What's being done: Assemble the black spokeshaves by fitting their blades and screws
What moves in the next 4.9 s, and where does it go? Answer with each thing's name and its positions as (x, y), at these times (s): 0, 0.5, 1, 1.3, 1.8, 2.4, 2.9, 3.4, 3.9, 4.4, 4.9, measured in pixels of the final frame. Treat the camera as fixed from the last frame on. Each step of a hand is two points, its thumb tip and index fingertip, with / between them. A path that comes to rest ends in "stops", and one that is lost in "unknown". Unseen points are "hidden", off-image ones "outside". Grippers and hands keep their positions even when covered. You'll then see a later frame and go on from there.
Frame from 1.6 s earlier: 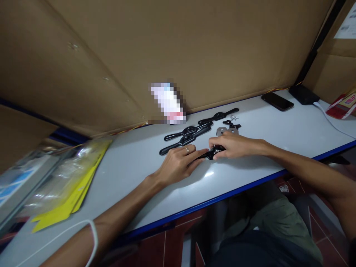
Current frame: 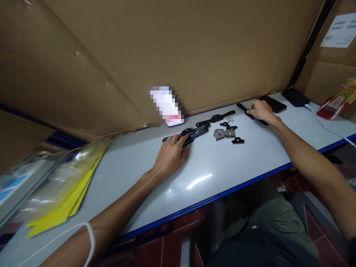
black spokeshave body: (187, 140) (187, 140) (187, 139) (187, 140) (188, 139) (191, 143) (196, 145) (201, 149) (206, 153) (207, 157) (207, 157)
left hand: (187, 146)/(189, 136) (187, 145)/(189, 136) (186, 144)/(186, 136) (186, 145)/(187, 136) (185, 144)/(186, 136) (190, 147)/(191, 139) (193, 149)/(196, 142) (199, 154)/(203, 143) (202, 158)/(209, 146) (205, 161)/(213, 148) (193, 160)/(198, 155)
right hand: (248, 112)/(250, 109) (249, 113)/(251, 112) (247, 107)/(249, 106) (233, 118)/(233, 118) (227, 128)/(228, 127) (228, 128)/(227, 128) (229, 126)/(230, 127) (230, 138)/(229, 130) stops

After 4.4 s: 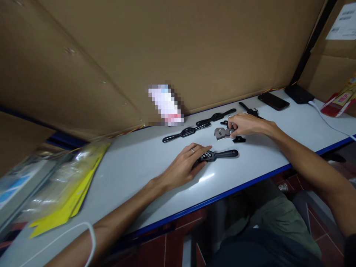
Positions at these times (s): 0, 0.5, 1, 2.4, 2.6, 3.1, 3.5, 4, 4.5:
slotted steel blade: (229, 132) (229, 132) (229, 132) (229, 132) (226, 132) (214, 144) (213, 150) stops
left hand: (205, 161)/(213, 147) (193, 160)/(198, 155) (195, 160)/(199, 158) (202, 160)/(204, 158) stops
right hand: (232, 137)/(231, 131) (233, 138)/(231, 131) (233, 137)/(231, 131) (232, 136)/(228, 130) (228, 131)/(228, 131) (213, 141)/(214, 142) (211, 147)/(213, 148) (211, 148)/(212, 150) (211, 149)/(212, 151)

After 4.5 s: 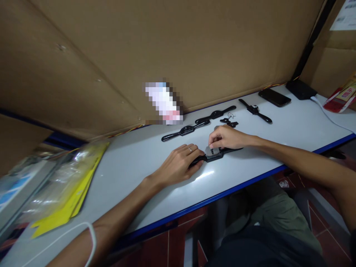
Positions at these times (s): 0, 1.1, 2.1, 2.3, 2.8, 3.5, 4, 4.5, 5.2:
right hand: (211, 147)/(212, 150) (222, 123)/(224, 127) (235, 129)/(236, 126) (234, 130)/(236, 126) (235, 129)/(234, 126) (233, 129)/(231, 124) (213, 138)/(216, 142) (211, 145)/(216, 150) (212, 147)/(217, 150)

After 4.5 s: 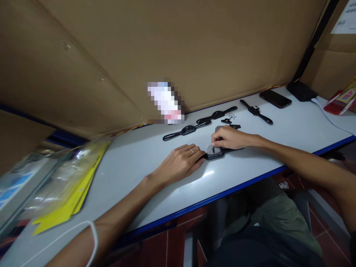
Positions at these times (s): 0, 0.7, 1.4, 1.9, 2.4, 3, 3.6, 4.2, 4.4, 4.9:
black cap plate: (235, 126) (235, 126) (235, 126) (235, 126) (235, 126) (231, 126) (231, 127) (231, 127) (225, 128) (213, 149)
right hand: (212, 145)/(217, 150) (213, 147)/(218, 150) (223, 122)/(225, 127) (237, 129)/(235, 126) (238, 130)/(238, 129) (240, 127)/(239, 128) (234, 128)/(234, 125) (235, 126)/(235, 127) (228, 127)/(230, 129) (214, 147)/(218, 147)

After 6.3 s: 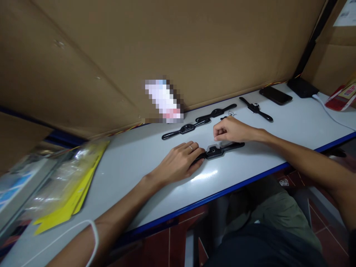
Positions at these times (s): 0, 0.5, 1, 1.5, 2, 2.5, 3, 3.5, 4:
small silver screw: hidden (233, 115) (233, 115) (234, 114) (233, 113) (226, 122) (230, 123) (232, 124) (221, 128)
right hand: (216, 140)/(219, 141) (225, 121)/(225, 124) (239, 113)/(235, 110) (237, 114)/(234, 114) (236, 112)/(234, 114) (230, 120)/(228, 123) (233, 120)/(232, 122) (236, 125)/(235, 127) (223, 127)/(224, 128)

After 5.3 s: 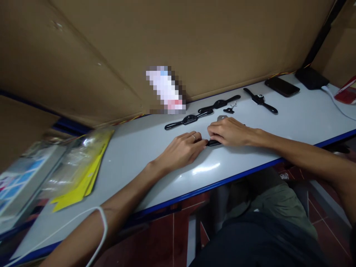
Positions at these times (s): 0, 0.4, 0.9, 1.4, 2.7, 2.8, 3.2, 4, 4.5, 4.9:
left hand: (204, 145)/(206, 146) (204, 146)/(206, 146) (205, 147)/(207, 145) (204, 146)/(206, 145) (205, 147)/(208, 144) (205, 147)/(208, 144) (206, 147)/(207, 144) (206, 148)/(209, 140) stops
right hand: (213, 136)/(215, 140) (215, 135)/(213, 140) (215, 136)/(214, 138) (214, 133)/(217, 136) (216, 134)/(218, 137) (217, 134)/(220, 138) (214, 137)/(224, 140) (218, 130)/(218, 135) (216, 138)/(213, 141) (216, 137)/(220, 140)

